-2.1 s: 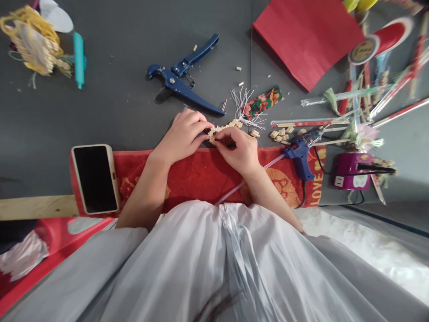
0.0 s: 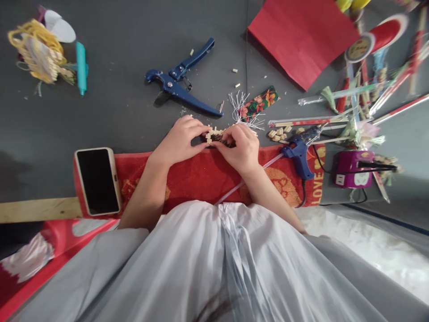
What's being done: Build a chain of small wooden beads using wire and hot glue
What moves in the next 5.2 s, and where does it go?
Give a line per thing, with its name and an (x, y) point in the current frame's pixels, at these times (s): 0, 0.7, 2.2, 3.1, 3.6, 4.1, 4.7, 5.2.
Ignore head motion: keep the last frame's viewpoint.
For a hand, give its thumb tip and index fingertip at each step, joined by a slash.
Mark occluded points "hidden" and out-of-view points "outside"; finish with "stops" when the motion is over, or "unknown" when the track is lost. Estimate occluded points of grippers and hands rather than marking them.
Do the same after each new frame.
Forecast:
blue hot glue gun: (299, 152) (299, 152) (299, 152) (299, 152) (299, 152) (299, 148) (304, 150) (311, 140)
right hand: (211, 137)/(224, 143) (240, 124)/(247, 136) (236, 143)/(226, 134) (223, 152)/(210, 148) (232, 151)/(224, 155) (289, 157)/(300, 144) (296, 160)/(305, 151) (298, 161)/(301, 145)

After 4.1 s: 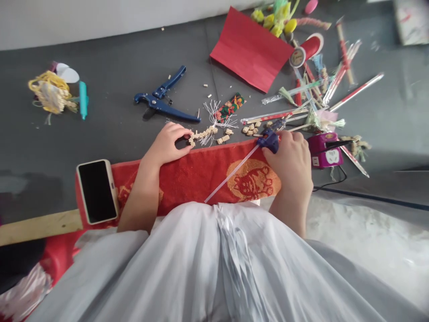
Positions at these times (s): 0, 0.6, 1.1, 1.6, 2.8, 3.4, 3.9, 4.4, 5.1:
blue hot glue gun: (271, 140) (277, 140) (276, 130) (297, 127) (289, 115) (286, 102) (284, 89) (272, 86) (229, 143)
right hand: (266, 149)/(273, 136) (273, 150)/(279, 142) (271, 150)/(272, 136) (291, 142)/(280, 137) (276, 133)/(277, 131) (270, 118)/(276, 116) (272, 107)/(277, 104) (257, 109)/(262, 111) (228, 157)/(234, 161)

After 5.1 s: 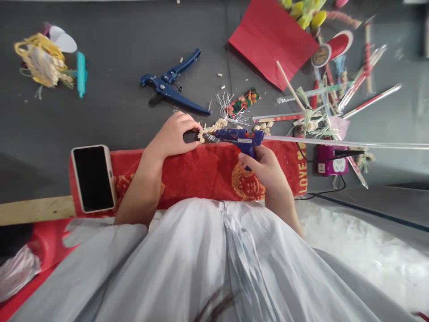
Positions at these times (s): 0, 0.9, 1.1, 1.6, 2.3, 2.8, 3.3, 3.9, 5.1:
blue hot glue gun: (241, 140) (243, 145) (240, 146) (236, 145) stops
right hand: (236, 155)/(243, 160) (235, 159)/(240, 165) (234, 160)/(238, 166) (228, 157)/(235, 168) (230, 159)/(236, 167) (227, 157)/(233, 167) (226, 155)/(234, 168) stops

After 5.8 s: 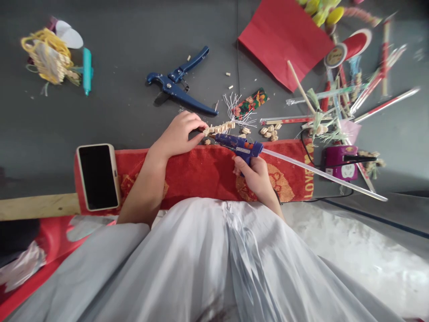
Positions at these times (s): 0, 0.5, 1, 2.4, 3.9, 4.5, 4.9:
blue hot glue gun: (242, 148) (242, 148) (276, 127) (301, 120) stops
right hand: (232, 156)/(238, 171) (232, 157)/(238, 169) (276, 147)/(272, 137) (209, 146)/(212, 145) (212, 143)/(212, 145) (214, 143)/(211, 146) (211, 144)/(210, 144)

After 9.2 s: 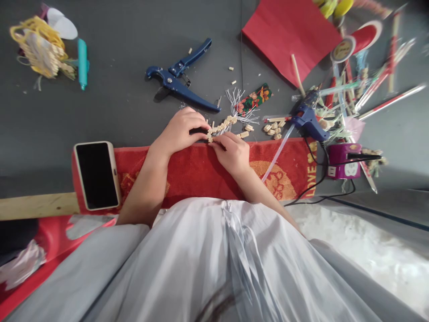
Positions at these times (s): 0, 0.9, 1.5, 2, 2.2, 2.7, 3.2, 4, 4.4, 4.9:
right hand: (212, 141)/(210, 142) (212, 141)/(211, 141) (213, 140)/(212, 142) (214, 140)/(211, 142) (214, 139)/(211, 142) (213, 139)/(210, 142) (213, 140)/(211, 141) (212, 139)/(211, 139) (221, 134)/(216, 133) (220, 131)/(214, 136)

